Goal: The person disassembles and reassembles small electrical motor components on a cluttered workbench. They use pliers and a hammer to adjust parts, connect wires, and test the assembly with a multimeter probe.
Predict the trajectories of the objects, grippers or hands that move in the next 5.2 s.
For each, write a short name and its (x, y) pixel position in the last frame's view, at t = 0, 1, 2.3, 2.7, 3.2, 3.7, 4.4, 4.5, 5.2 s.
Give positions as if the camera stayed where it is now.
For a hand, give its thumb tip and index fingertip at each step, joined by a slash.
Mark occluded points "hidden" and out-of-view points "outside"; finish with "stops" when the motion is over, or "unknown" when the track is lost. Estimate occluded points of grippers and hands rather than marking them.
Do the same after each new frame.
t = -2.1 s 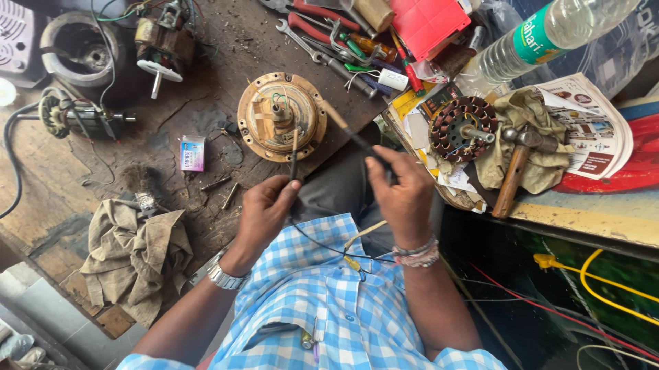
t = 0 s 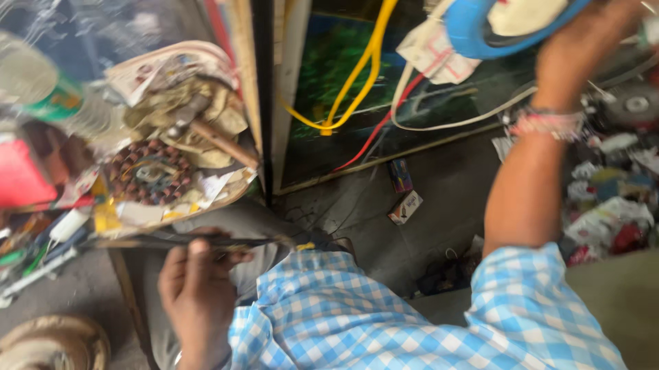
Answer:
round tan fan motor with shaft and wires: (49, 360) (49, 360) (67, 344) (65, 342) (72, 340) stops
black test probe with lead: (170, 245) (377, 196) hidden hidden hidden hidden hidden hidden hidden
black test probe with lead: (175, 238) (377, 189) hidden hidden hidden hidden hidden hidden hidden
left hand: (199, 245)/(214, 237) (270, 225)/(264, 219) (51, 351)/outside (60, 351)/(36, 350) (94, 340)/(72, 359) (93, 323)/(48, 348) (78, 323)/(20, 360) (82, 326)/outside (88, 342)/outside
right hand: outside (384, 196)/(391, 196) (213, 233)/(209, 229) (213, 236)/(209, 232) stops

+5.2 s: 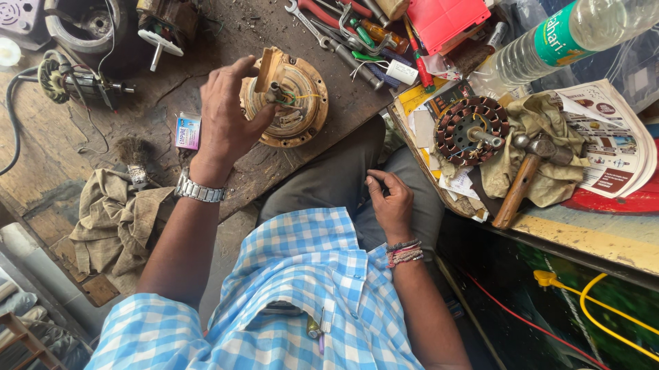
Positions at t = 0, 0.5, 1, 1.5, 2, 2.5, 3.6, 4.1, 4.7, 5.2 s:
left hand: (273, 108)/(252, 58) (273, 104)/(259, 54) (280, 98)/(281, 56) (273, 100)/(269, 84) (257, 73)/(257, 56) (268, 79)/(271, 64) (285, 113)/(284, 110) (283, 102)/(281, 105) (258, 93)/(261, 86) (274, 118)/(241, 70)

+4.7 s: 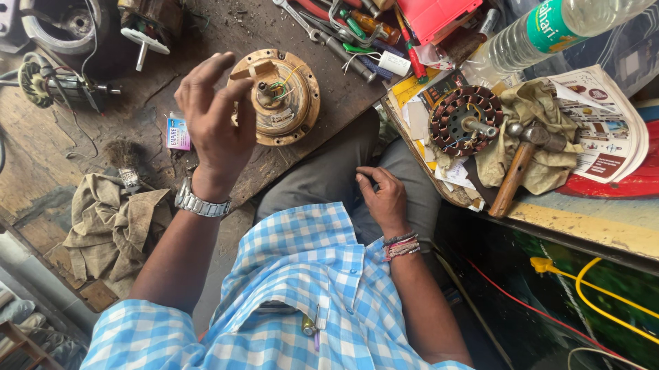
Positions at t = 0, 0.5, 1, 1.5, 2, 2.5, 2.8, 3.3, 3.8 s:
left hand: (249, 89)/(252, 83) (267, 115)/(231, 66) (268, 94)/(265, 85) (282, 85)/(247, 90) (277, 80)/(247, 87) (276, 83)/(248, 93) (280, 80)/(253, 94) (260, 90)/(267, 82) (266, 76)/(259, 75)

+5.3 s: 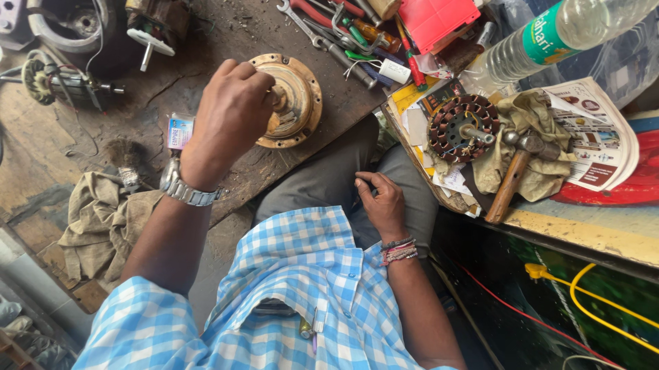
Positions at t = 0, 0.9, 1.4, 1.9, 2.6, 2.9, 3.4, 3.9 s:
round tan fan motor with shaft and wires: (275, 101) (274, 101) (274, 101) (273, 104) (274, 103) (274, 103) (278, 128) (296, 169)
left hand: (271, 95)/(268, 92) (257, 97)/(279, 84) (264, 129)/(244, 53) (270, 117)/(273, 77) (280, 111)/(259, 84) (283, 111)/(261, 91) (285, 137)/(280, 108) (295, 167)/(292, 139)
right hand: (358, 180)/(359, 174) (356, 181)/(358, 175) (355, 183)/(357, 177) (349, 183)/(352, 178) (354, 182)/(355, 177) (355, 181)/(356, 177) (335, 163)/(322, 150) (251, 113)/(249, 124)

